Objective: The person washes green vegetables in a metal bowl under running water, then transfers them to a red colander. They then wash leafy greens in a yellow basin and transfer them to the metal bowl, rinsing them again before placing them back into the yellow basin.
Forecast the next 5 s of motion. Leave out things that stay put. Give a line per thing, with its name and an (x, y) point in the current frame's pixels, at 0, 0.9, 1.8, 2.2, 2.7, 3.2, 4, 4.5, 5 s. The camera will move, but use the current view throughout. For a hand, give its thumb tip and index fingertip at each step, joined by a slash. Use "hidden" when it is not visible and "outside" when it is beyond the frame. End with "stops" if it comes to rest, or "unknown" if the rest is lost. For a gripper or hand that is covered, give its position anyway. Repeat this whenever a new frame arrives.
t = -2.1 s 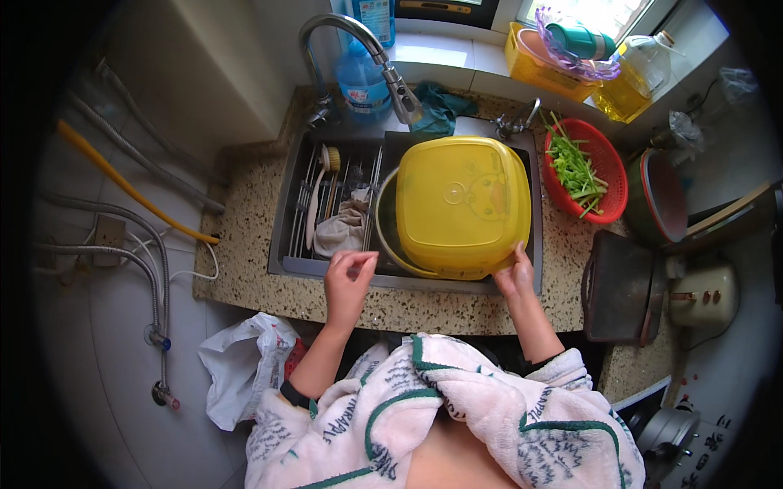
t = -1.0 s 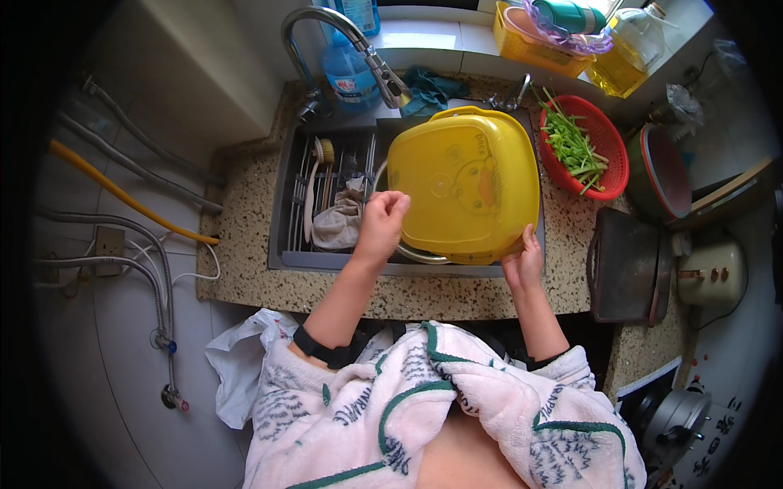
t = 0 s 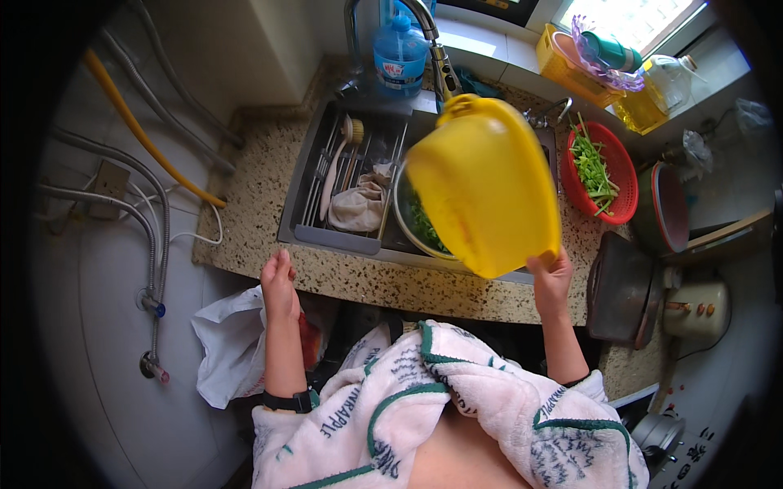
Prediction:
yellow plastic basin with duck print: (485, 187) (289, 173) (301, 166) stops
left hand: (282, 250)/(288, 254) (315, 282)/(319, 280) (541, 423)/(536, 420) (521, 448)/(517, 447) (492, 419)/(493, 416) (492, 405)/(492, 401) (526, 460)/(520, 467) (529, 411)/(524, 412) (409, 308)/(413, 311)
right hand: (526, 256)/(534, 244) (338, 212)/(329, 206) (470, 449)/(474, 446) (418, 452)/(425, 452) (429, 431)/(437, 435) (432, 428)/(439, 432) (465, 464)/(471, 465) (515, 466)/(520, 463) (516, 397)/(516, 392)

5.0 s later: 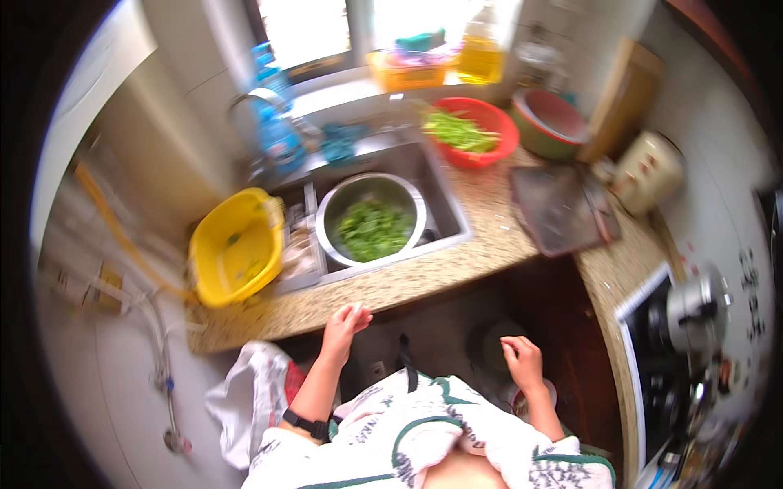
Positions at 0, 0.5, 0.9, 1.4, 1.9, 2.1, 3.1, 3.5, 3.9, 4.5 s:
yellow plastic basin with duck print: (237, 247) (237, 247) (237, 247) (237, 247) (237, 247) (237, 247) (238, 246) (239, 249) (316, 227) (366, 199)
left hand: (358, 307)/(366, 311) (244, 297)/(241, 298) (237, 248)/(233, 242) (268, 185)/(262, 171) (262, 184)/(261, 183) (260, 186)/(260, 184) (217, 270)/(198, 264) (228, 297)/(230, 298) (290, 278)/(289, 273) (336, 257)/(337, 260)
right hand: (507, 345)/(505, 340) (482, 295)/(479, 291) (486, 284)/(483, 282) (484, 300)/(482, 296) (469, 297)/(467, 293) (469, 296)/(467, 292) (461, 287)/(460, 284) (458, 289)/(457, 286) (436, 279)/(436, 276) (403, 207)/(410, 193)

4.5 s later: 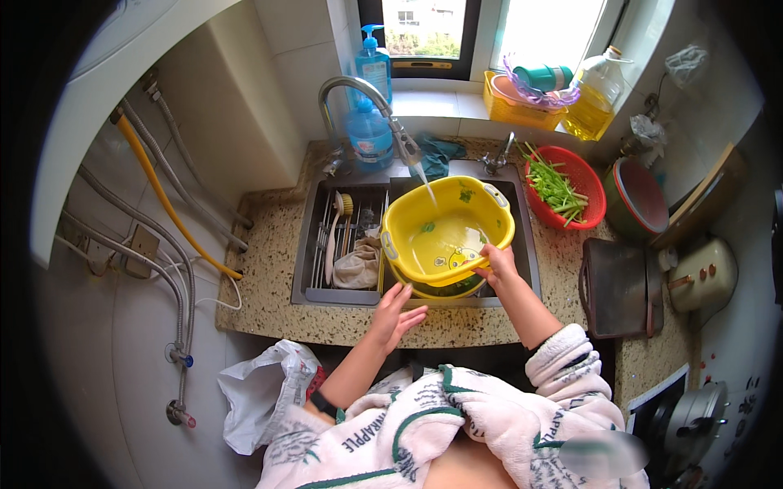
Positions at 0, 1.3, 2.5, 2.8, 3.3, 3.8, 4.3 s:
yellow plastic basin with duck print: (447, 231) (460, 210) (447, 240) (435, 243) (411, 232) (403, 239) (394, 244)
left hand: (406, 290)/(401, 286) (333, 336)/(336, 330) (370, 284)/(360, 261) (382, 263)/(359, 234) (351, 279)/(331, 257) (321, 304)/(308, 291) (322, 312)/(313, 300)
right hand: (482, 252)/(491, 236) (496, 239)/(503, 226) (500, 238)/(494, 242) (489, 248)/(480, 246) (470, 250)/(459, 247) (448, 278)/(435, 277) (441, 287)/(429, 288)

